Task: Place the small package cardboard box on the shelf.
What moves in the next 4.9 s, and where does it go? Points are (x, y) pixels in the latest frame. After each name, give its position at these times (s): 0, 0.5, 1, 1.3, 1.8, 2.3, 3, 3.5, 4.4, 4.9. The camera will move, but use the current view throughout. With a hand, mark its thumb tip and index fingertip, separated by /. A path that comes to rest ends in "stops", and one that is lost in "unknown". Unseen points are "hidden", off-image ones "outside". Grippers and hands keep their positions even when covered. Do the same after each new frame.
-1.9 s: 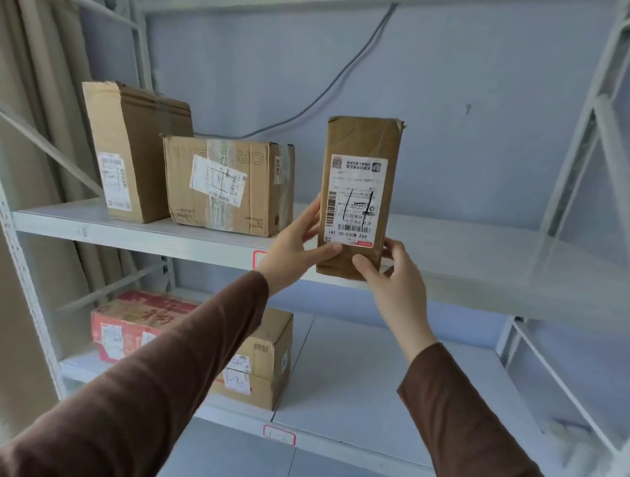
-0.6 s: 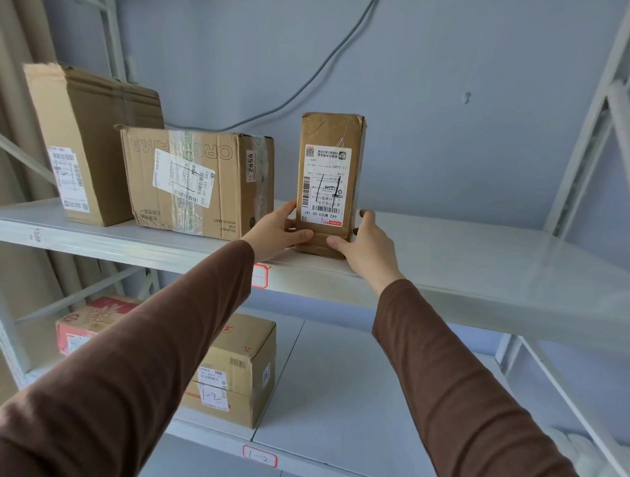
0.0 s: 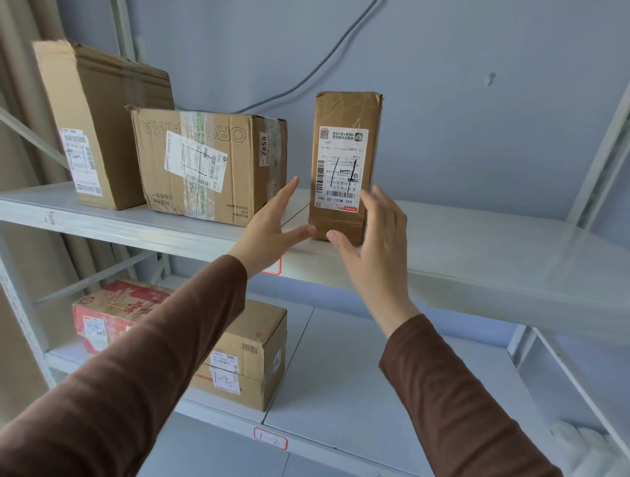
tall plain cardboard box: (100, 126) (100, 126) (100, 126) (100, 126) (100, 126) (124, 126) (133, 126) stops
wide cardboard box with green-printed tape: (209, 166) (209, 166) (209, 166) (209, 166) (209, 166) (209, 166) (209, 166) (209, 166) (224, 164) (220, 164)
left hand: (315, 227)/(296, 177) (232, 247)/(213, 196) (78, 219)/(57, 166) (76, 206)/(57, 162) (71, 192)/(56, 155) (96, 189)/(92, 166) (94, 180)/(77, 142) (148, 191)/(132, 142) (186, 202)/(157, 152) (200, 204)/(164, 138)
right hand: (333, 229)/(366, 193) (231, 252)/(251, 214) (76, 214)/(111, 181) (87, 204)/(115, 174) (82, 189)/(116, 155) (115, 188)/(138, 167) (101, 185)/(120, 152) (180, 197)/(212, 159) (251, 206)/(275, 194) (238, 215)/(270, 168)

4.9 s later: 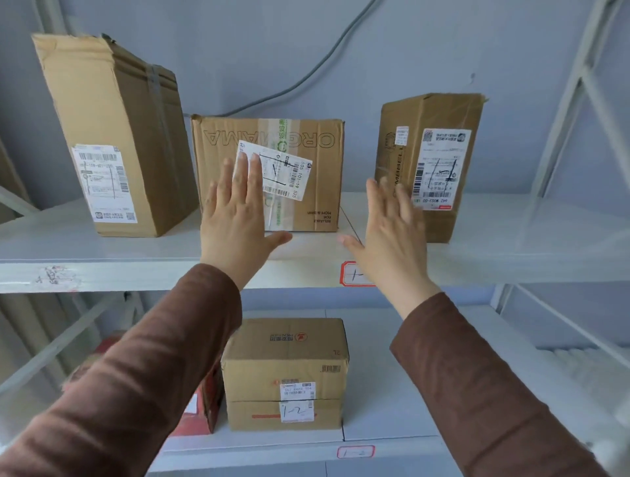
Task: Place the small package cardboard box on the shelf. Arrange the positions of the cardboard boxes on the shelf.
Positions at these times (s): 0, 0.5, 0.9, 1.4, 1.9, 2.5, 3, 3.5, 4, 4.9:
small narrow brown package box: (429, 165) (429, 165) (423, 167) (404, 166) (402, 171) (402, 171) (402, 171) hidden hidden hidden
brown box with orange logo marked 1-2: (285, 373) (285, 373) (285, 373) (285, 373) (285, 373) (285, 373) (285, 373) (285, 373) (289, 360) (304, 338)
left hand: (291, 225)/(250, 152) (415, 243)/(387, 172) (429, 229)/(397, 174) (410, 226)/(382, 181) (425, 224)/(393, 178) (407, 370)/(377, 316) (349, 418)/(316, 368) (268, 439)/(231, 390) (259, 424)/(220, 397) (274, 393)/(246, 375)
right hand: (341, 231)/(377, 175) (447, 241)/(485, 185) (444, 227)/(465, 186) (437, 216)/(449, 191) (448, 222)/(469, 179) (440, 362)/(435, 312) (383, 409)/(379, 357) (340, 414)/(356, 360) (332, 410)/(349, 377) (345, 388)/(357, 359)

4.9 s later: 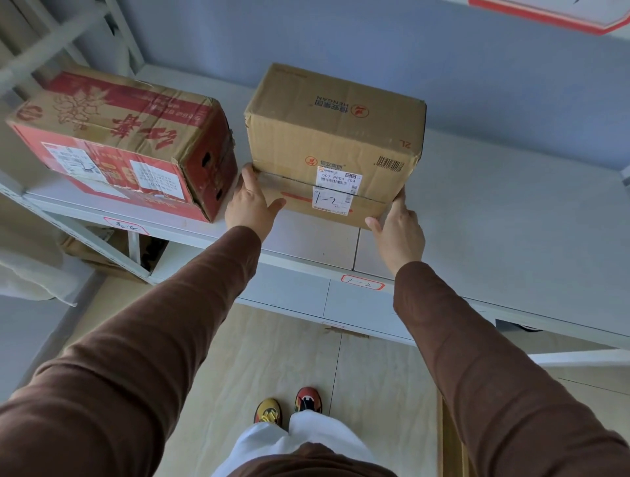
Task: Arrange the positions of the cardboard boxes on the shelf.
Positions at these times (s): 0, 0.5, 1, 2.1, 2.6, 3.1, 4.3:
red and brown printed box: (128, 143) (128, 143) (128, 143) (167, 118) (181, 118) (181, 118) hidden
left hand: (281, 200)/(250, 171) (253, 240)/(217, 196) (116, 236)/(61, 195) (118, 153)/(79, 131) (110, 183)/(66, 152) outside unknown
right hand: (370, 219)/(398, 190) (297, 251)/(313, 225) (183, 227)/(213, 186) (205, 167)/(233, 144) (195, 198)/(215, 192) (43, 280)/(43, 224) unknown

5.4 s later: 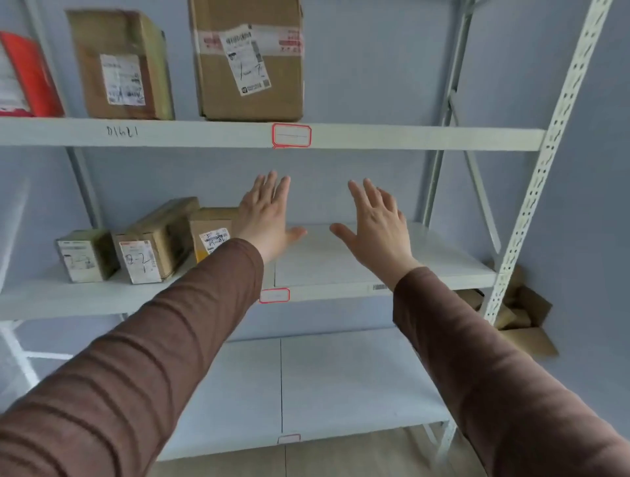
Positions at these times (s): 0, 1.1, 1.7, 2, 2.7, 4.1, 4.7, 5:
large box with red-and-white tape: (248, 57) (248, 57) (253, 51) (255, 53) (255, 54) (267, 56) stops
medium box wrapped in clear tape: (120, 65) (120, 65) (120, 65) (120, 65) (120, 65) (120, 65) (125, 64) (137, 68)
left hand: (304, 221)/(281, 169) (220, 96)/(178, 57) (234, 97)/(194, 70) (235, 98)/(197, 72) (234, 97)/(197, 76) (121, 88)/(72, 26) (114, 105)/(83, 66) (125, 107)/(97, 73)
right hand: (333, 222)/(354, 180) (276, 96)/(309, 66) (279, 108)/(305, 87) (279, 108)/(305, 87) (276, 107)/(305, 90) (123, 66)/(157, 30) (140, 105)/(167, 68) (153, 108)/(166, 85)

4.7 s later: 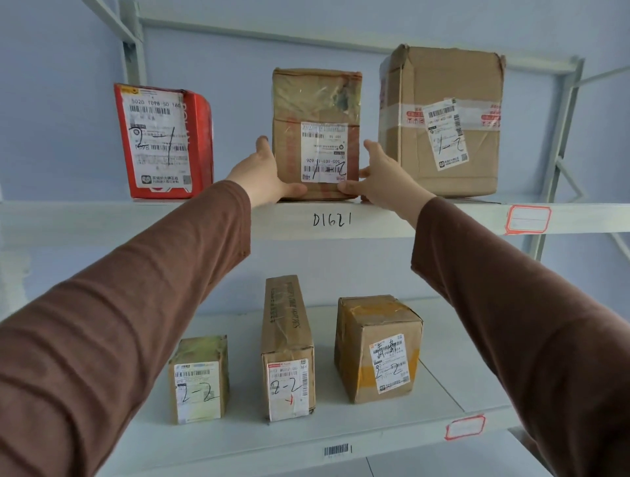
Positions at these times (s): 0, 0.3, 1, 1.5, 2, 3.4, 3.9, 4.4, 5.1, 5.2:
bright red box with white label: (163, 142) (163, 142) (163, 142) (163, 142) (186, 144) (121, 164) hidden hidden hidden hidden
small greenish box marked 2-2: (198, 380) (198, 380) (198, 380) (198, 380) (198, 380) (198, 380) (198, 380) (200, 366) stops
left hand: (308, 186)/(263, 137) (310, 186)/(268, 144) (306, 170)/(263, 102) (176, 170)/(104, 71) (174, 187)/(142, 133) (125, 367)/(88, 291) (187, 417)/(158, 361) (186, 398)/(171, 352) (212, 408)/(182, 354) (233, 411)/(206, 355)
right hand: (336, 185)/(365, 140) (338, 187)/(350, 158) (320, 157)/(348, 111) (187, 150)/(229, 96) (191, 185)/(215, 143) (167, 353)/(201, 288) (201, 411)/(236, 360) (210, 393)/(227, 348) (223, 401)/(231, 355) (239, 405)/(250, 362)

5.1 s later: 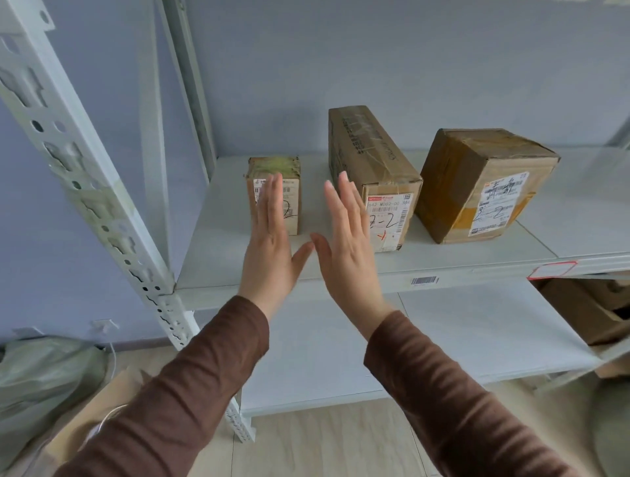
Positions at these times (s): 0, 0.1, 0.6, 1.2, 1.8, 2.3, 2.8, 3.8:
long narrow cardboard box marked 2-2: (374, 175) (374, 175) (378, 177) (368, 166) (362, 168) stops
cardboard box with yellow tape: (484, 185) (484, 185) (484, 185) (484, 185) (484, 185) (484, 185) (484, 181) (470, 171)
left hand: (308, 237)/(272, 179) (330, 242)/(301, 182) (369, 246)/(344, 198) (359, 231)/(341, 187) (380, 249)/(349, 195) (458, 255)/(431, 202) (464, 226)/(440, 193) (451, 218)/(423, 184)
right hand: (322, 231)/(333, 183) (342, 236)/(357, 192) (384, 235)/(404, 209) (376, 220)/(393, 201) (388, 233)/(420, 204) (483, 236)/(535, 206) (492, 222)/(506, 199) (479, 212)/(496, 186)

